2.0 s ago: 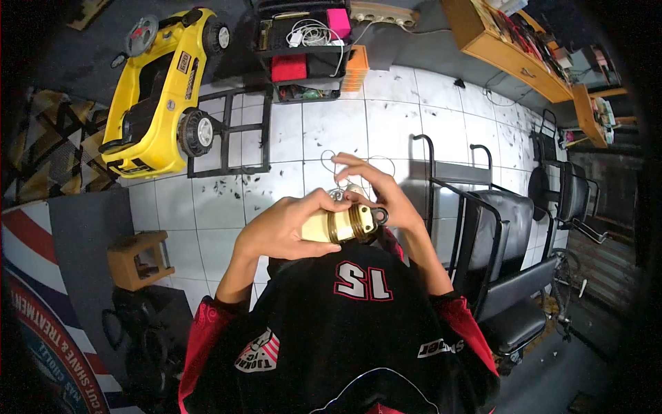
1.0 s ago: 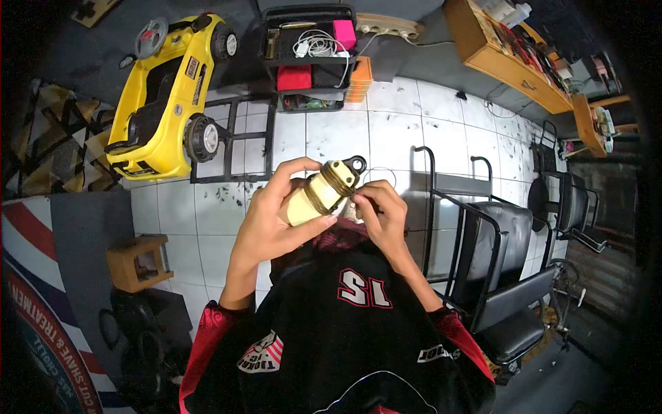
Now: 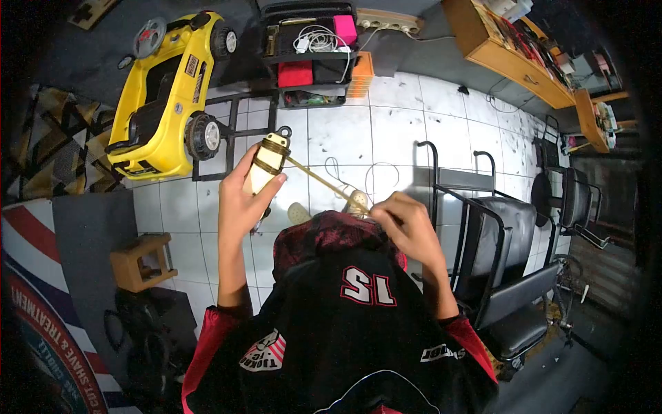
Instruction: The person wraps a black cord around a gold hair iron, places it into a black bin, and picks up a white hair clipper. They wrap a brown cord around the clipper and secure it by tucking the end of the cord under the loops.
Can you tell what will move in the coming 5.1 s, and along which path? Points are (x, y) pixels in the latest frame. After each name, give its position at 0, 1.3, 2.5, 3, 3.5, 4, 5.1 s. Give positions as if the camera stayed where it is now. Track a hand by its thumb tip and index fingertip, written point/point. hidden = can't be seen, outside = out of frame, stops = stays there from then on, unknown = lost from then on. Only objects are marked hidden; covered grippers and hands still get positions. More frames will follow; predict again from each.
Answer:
cream-white hair clipper: (266, 169) (349, 227) (261, 166) (303, 180) (347, 236) (354, 240) (324, 189)
brown power cord: (276, 148) (368, 220) (271, 143) (317, 170) (369, 231) (369, 237) (340, 176)
left hand: (282, 178)/(268, 149) (349, 254)/(355, 206) (277, 171)/(270, 149) (313, 194)/(306, 160) (346, 252)/(348, 229) (348, 257)/(360, 224) (338, 211)/(333, 177)
right hand: (378, 214)/(375, 212) (364, 195)/(359, 196) (379, 220)/(381, 216) (389, 228)/(384, 249) (366, 170)/(365, 187) (369, 158)/(379, 172) (356, 193)/(362, 186)

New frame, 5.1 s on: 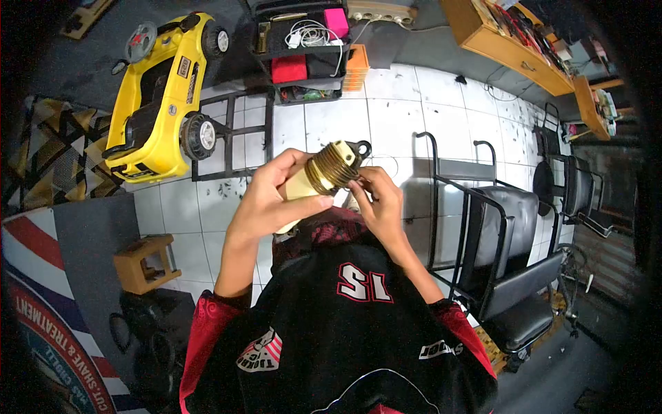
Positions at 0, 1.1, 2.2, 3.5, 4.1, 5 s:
cream-white hair clipper: (312, 181) (290, 170) (268, 156) (357, 240) (337, 207) (329, 190)
brown power cord: (331, 168) (305, 150) (279, 135) (374, 236) (354, 200) (341, 177)
left hand: (327, 203)/(321, 169) (306, 182)/(302, 150) (286, 162)/(270, 137) (360, 258)/(358, 219) (353, 225)/(337, 194) (343, 211)/(333, 167)
right hand: (348, 185)/(354, 177) (358, 218)/(352, 218) (385, 198)/(381, 207) (349, 191)/(356, 198) (352, 209)/(342, 193) (347, 187)/(342, 196)

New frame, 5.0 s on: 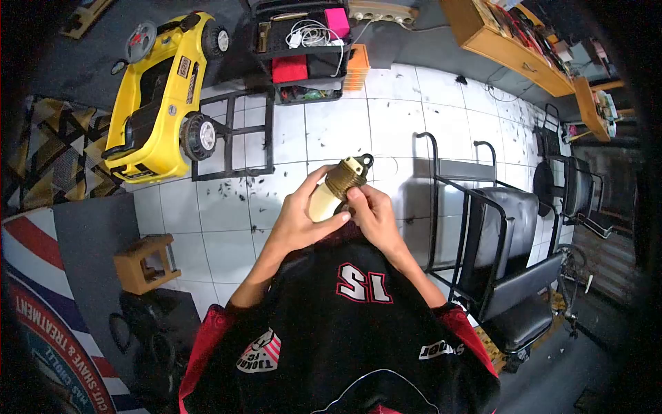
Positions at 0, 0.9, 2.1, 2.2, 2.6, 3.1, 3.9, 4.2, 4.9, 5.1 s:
cream-white hair clipper: (331, 193) (248, 169) (250, 184) (248, 188) (255, 193) (248, 187) (237, 177) (211, 177) (238, 170) (291, 190)
brown power cord: (342, 179) (255, 144) (273, 154) (273, 157) (275, 168) (272, 173) (261, 140) (233, 134) (248, 148) (299, 187)
left hand: (345, 213)/(335, 169) (274, 180)/(257, 145) (275, 207)/(247, 152) (274, 214)/(246, 155) (283, 222)/(254, 159) unknown
right hand: (349, 189)/(344, 198) (385, 174)/(389, 158) (344, 116)/(332, 101) (350, 119)/(336, 101) (355, 102)/(339, 84) (355, 100)/(333, 86) (311, 174)/(308, 158) (344, 169)/(335, 158) (404, 219)/(392, 227) (372, 218)/(362, 225)

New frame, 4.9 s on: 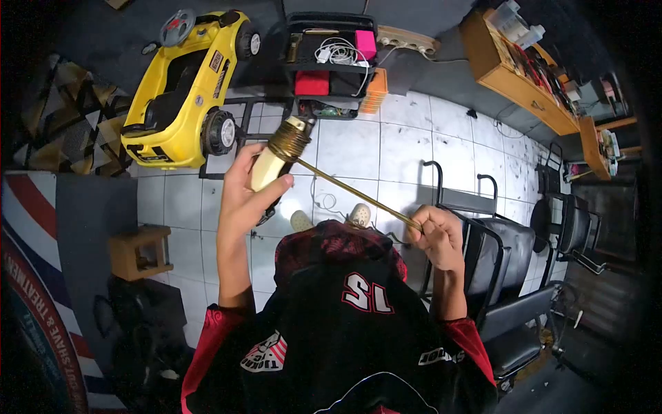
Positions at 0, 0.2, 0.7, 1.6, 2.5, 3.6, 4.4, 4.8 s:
cream-white hair clipper: (273, 162) (317, 191) (346, 241) (343, 243) (358, 242) (350, 244) (340, 203) (294, 160)
brown power cord: (288, 143) (337, 183) (367, 243) (366, 243) (386, 240) (377, 248) (364, 198) (314, 143)
left hand: (290, 178)/(276, 150) (319, 212)/(315, 182) (338, 263)/(346, 237) (330, 259)/(351, 224) (350, 259)/(359, 224) (339, 267)/(356, 232) (335, 221)/(346, 171) (307, 182)/(290, 136)
right hand: (421, 226)/(410, 233) (399, 217)/(389, 223) (349, 155)/(352, 163) (359, 160)/(357, 173) (369, 192)/(369, 178) (373, 179)/(371, 174) (352, 212)/(349, 202) (364, 198)/(367, 192)

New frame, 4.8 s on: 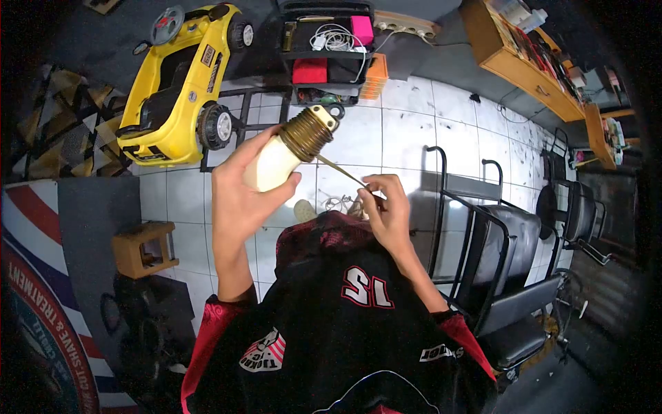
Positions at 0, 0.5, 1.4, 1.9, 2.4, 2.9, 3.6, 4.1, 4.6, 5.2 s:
cream-white hair clipper: (283, 155) (285, 153) (337, 222) (342, 228) (333, 186) (321, 171) (286, 144) (288, 147) (360, 227) (357, 239)
brown power cord: (306, 135) (306, 134) (360, 221) (366, 228) (358, 176) (348, 159) (311, 127) (308, 129) (385, 227) (379, 237)
left hand: (297, 178)/(277, 130) (297, 170)/(282, 135) (330, 241)/(337, 216) (338, 249)/(346, 211) (343, 208)/(334, 162) (335, 194)/(322, 147) (303, 165)/(288, 123) (302, 161)/(285, 138) (357, 243)/(362, 212) (354, 254)/(364, 225)
right hand: (361, 191)/(365, 184) (374, 214)/(367, 217) (375, 164)/(380, 162) (342, 177)/(345, 178) (347, 203)/(350, 186) (351, 185)/(353, 180) (353, 189)/(350, 177) (379, 234)/(372, 239) (392, 159)/(390, 184) (354, 191)/(358, 190)

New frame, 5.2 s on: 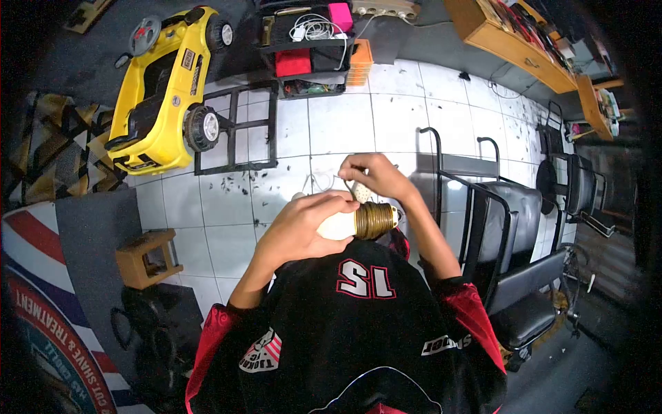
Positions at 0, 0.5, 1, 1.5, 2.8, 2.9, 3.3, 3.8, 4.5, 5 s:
cream-white hair clipper: (346, 224) (323, 185) (276, 162) (266, 150) (341, 222) (336, 223) (337, 224) (320, 198) (341, 179) (331, 176)
brown power cord: (372, 220) (348, 171) (298, 140) (280, 130) (366, 223) (361, 224) (363, 227) (345, 199) (362, 169) (346, 162)
left hand: (345, 240)/(352, 209) (335, 198)/(317, 165) (294, 173)/(267, 134) (281, 157)/(256, 131) (350, 240)/(340, 201) (345, 242)/(335, 205) (348, 246)/(337, 212) (329, 223)/(321, 185) (348, 185)/(340, 172) (346, 200)/(333, 167)
right hand: (342, 175)/(346, 174) (344, 191)/(341, 186) (342, 175)/(339, 162) (348, 205)/(336, 206) (359, 191)/(357, 185) (364, 190)/(361, 185) (346, 185)/(342, 179) (359, 203)/(345, 185) (345, 191)/(343, 188) (344, 184)/(338, 176)

